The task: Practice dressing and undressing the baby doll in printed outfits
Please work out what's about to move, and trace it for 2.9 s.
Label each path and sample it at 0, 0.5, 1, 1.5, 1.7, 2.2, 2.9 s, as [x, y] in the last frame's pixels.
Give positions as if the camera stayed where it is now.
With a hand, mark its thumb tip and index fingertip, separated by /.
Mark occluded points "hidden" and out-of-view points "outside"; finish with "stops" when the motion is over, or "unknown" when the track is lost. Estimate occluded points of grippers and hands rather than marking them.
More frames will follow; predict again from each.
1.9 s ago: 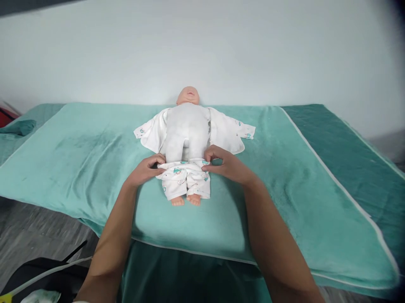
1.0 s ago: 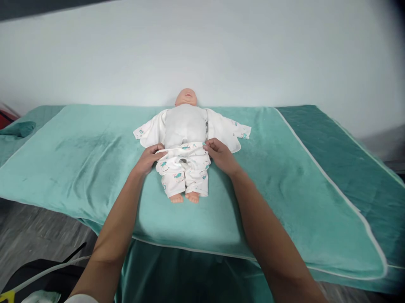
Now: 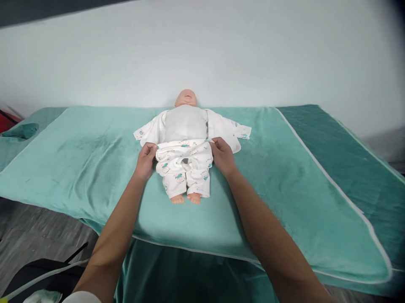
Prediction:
white printed baby pants: [185, 167] [184, 168] [185, 168] [187, 157] stops
left hand: [157, 147]/[155, 151] [161, 147]/[162, 152] [165, 153]/[162, 153] [165, 129]/[159, 130] [168, 128]/[165, 129] [171, 128]/[167, 130] [168, 126]/[167, 130]
right hand: [209, 141]/[210, 147] [201, 154]/[204, 151] [205, 144]/[207, 150] [207, 128]/[208, 135] [206, 128]/[208, 133] [200, 121]/[204, 125] [211, 116]/[210, 124]

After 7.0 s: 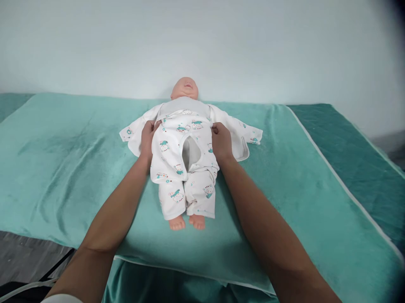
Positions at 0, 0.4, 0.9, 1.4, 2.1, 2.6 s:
right hand: [208, 128]/[209, 132] [206, 127]/[204, 121] [207, 121]/[209, 122] [196, 116]/[202, 117] [194, 103]/[199, 107] [197, 101]/[203, 109]

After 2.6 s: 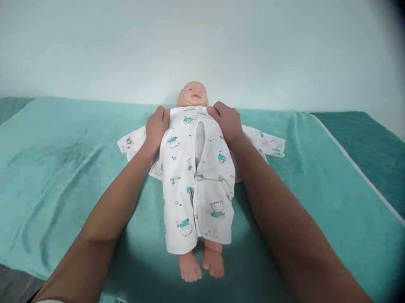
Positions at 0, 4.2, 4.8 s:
left hand: [171, 108]/[164, 119] [168, 139]/[171, 134] [166, 136]/[173, 135]
right hand: [207, 109]/[215, 117] [213, 142]/[211, 143] [214, 141]/[215, 145]

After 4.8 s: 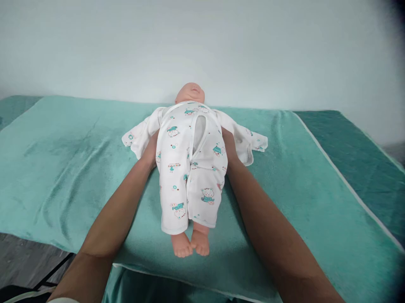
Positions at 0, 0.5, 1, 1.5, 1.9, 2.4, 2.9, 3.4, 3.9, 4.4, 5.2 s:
white printed baby pants: [192, 164] [191, 163] [191, 165] [189, 164] [187, 170] [189, 174] [191, 179] [189, 175] [189, 174] [190, 176] [189, 167]
left hand: [167, 129]/[173, 129] [170, 129]/[174, 128] [161, 126]/[163, 121] [165, 124]/[172, 119] [162, 200]/[164, 177] [167, 225]/[175, 220] [181, 253]/[185, 246] [174, 239]/[175, 243] [174, 236]/[177, 232] [169, 243]/[170, 237] [164, 163]/[166, 166]
right hand: [207, 133]/[209, 137] [207, 131]/[208, 131] [220, 124]/[214, 121] [209, 127]/[203, 114] [199, 216]/[196, 193] [212, 228]/[209, 230] [202, 243]/[207, 245] [206, 238]/[216, 249] [209, 239]/[210, 247] [211, 242]/[210, 251] [205, 170]/[199, 164]

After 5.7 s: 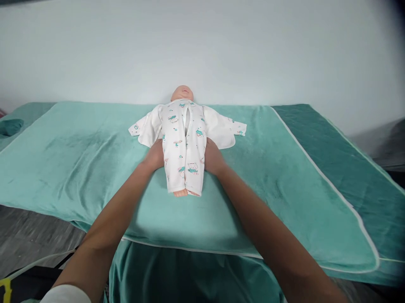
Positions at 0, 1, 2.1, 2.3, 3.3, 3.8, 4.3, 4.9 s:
white printed baby pants: [184, 149] [182, 177] stops
white printed baby shirt: [216, 126] [216, 129] [210, 133] [194, 125] [174, 132] [181, 135] [182, 133] [185, 141]
left hand: [177, 152]/[177, 143] [164, 157]/[163, 162] [147, 142]/[139, 139] [146, 143]/[140, 142] [180, 153]/[181, 157] [163, 145]/[165, 151] [167, 115]/[170, 118] [180, 102]/[181, 104]
right hand: [191, 153]/[188, 144] [202, 159]/[200, 163] unknown

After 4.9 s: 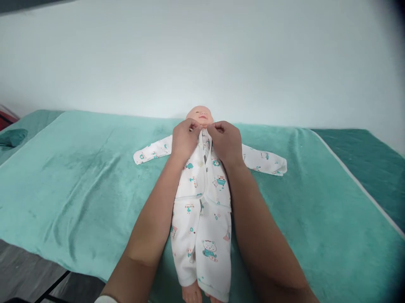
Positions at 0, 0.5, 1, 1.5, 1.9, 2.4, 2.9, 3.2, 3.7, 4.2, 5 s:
left hand: [201, 127]/[202, 130] [205, 126]/[206, 128] [203, 129]/[203, 128] [204, 130]/[201, 126] [195, 135]/[201, 133] [202, 146]/[201, 150] [209, 145]/[208, 148] [209, 149]/[206, 149] [209, 149]/[206, 152] [204, 150]/[204, 145] [202, 155]/[203, 159]
right hand: [209, 126]/[208, 131] [210, 125]/[208, 128] [208, 131]/[206, 133] [203, 139]/[202, 138] [203, 149]/[202, 144] [208, 153]/[210, 155] [210, 147]/[211, 149] [212, 149]/[210, 150] [207, 155]/[209, 151] [204, 157]/[208, 152] [211, 154]/[214, 154]

